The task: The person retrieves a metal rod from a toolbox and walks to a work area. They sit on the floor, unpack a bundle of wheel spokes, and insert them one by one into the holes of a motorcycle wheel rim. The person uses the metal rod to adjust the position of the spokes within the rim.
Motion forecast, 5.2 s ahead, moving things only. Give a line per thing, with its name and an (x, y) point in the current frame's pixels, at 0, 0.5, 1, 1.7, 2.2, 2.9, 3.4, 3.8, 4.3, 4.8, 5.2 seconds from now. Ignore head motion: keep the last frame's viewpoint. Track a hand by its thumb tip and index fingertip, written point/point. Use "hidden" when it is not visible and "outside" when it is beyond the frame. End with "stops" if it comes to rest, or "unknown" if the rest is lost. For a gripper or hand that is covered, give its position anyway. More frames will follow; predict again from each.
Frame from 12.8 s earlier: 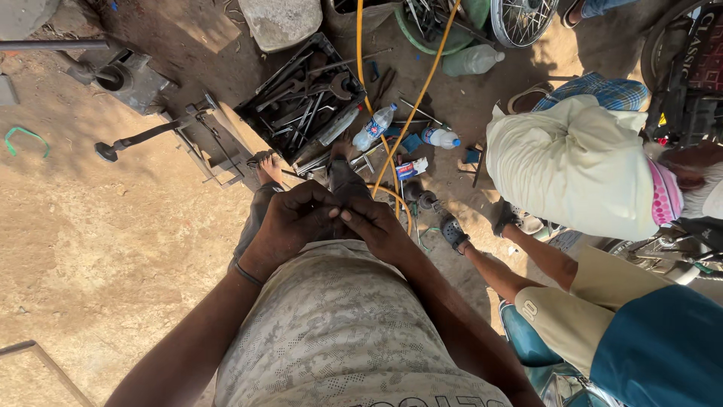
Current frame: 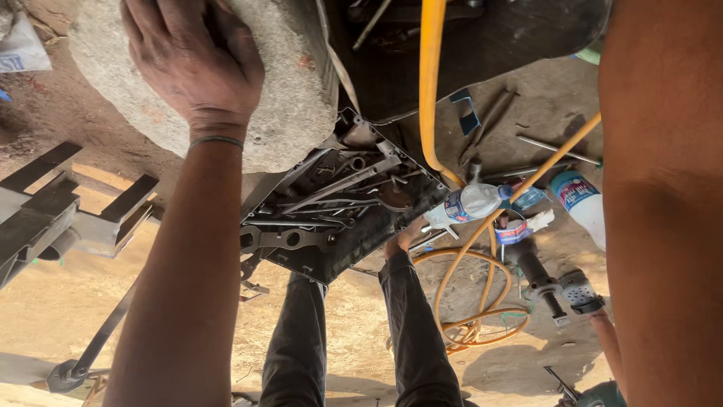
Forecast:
long metal rod with a looped end: hidden (531, 153) (470, 338) outside outside outside hidden hidden hidden hidden hidden

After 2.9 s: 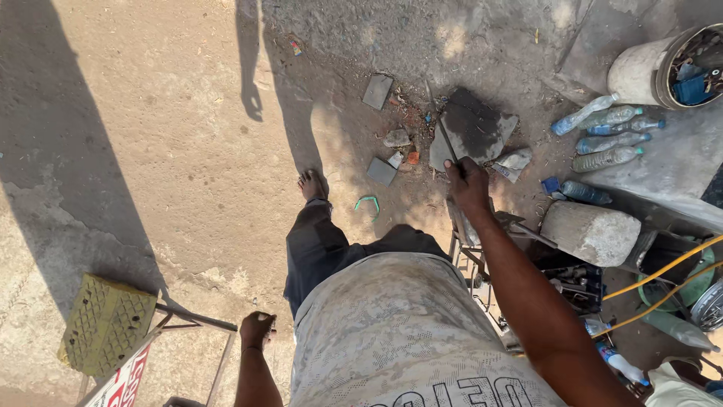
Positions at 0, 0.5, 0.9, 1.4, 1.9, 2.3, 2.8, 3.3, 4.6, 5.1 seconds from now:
long metal rod with a looped end: (447, 141) outside outside outside outside outside hidden hidden outside outside
left hand: (282, 308)/(277, 311) outside outside outside outside outside unknown
right hand: (442, 161)/(451, 173) outside outside outside outside outside unknown

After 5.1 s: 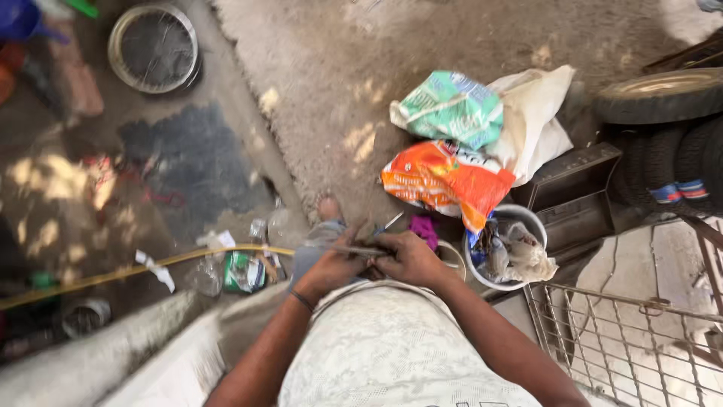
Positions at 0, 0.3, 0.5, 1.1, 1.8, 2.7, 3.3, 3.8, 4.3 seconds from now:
long metal rod with a looped end: (367, 251) (363, 133) (383, 52) outside outside outside outside outside outside
short steel axle bolt: hidden outside outside outside outside outside outside outside (365, 6)
left hand: (373, 258)/(378, 223) (365, 152)/(380, 130) (326, 46)/(328, 31) outside outside outside outside outside (353, 38)/(362, 50)
right hand: (377, 264)/(367, 246) (369, 154)/(370, 147) (383, 58)/(395, 62) outside/(431, 13) outside outside outside outside outside

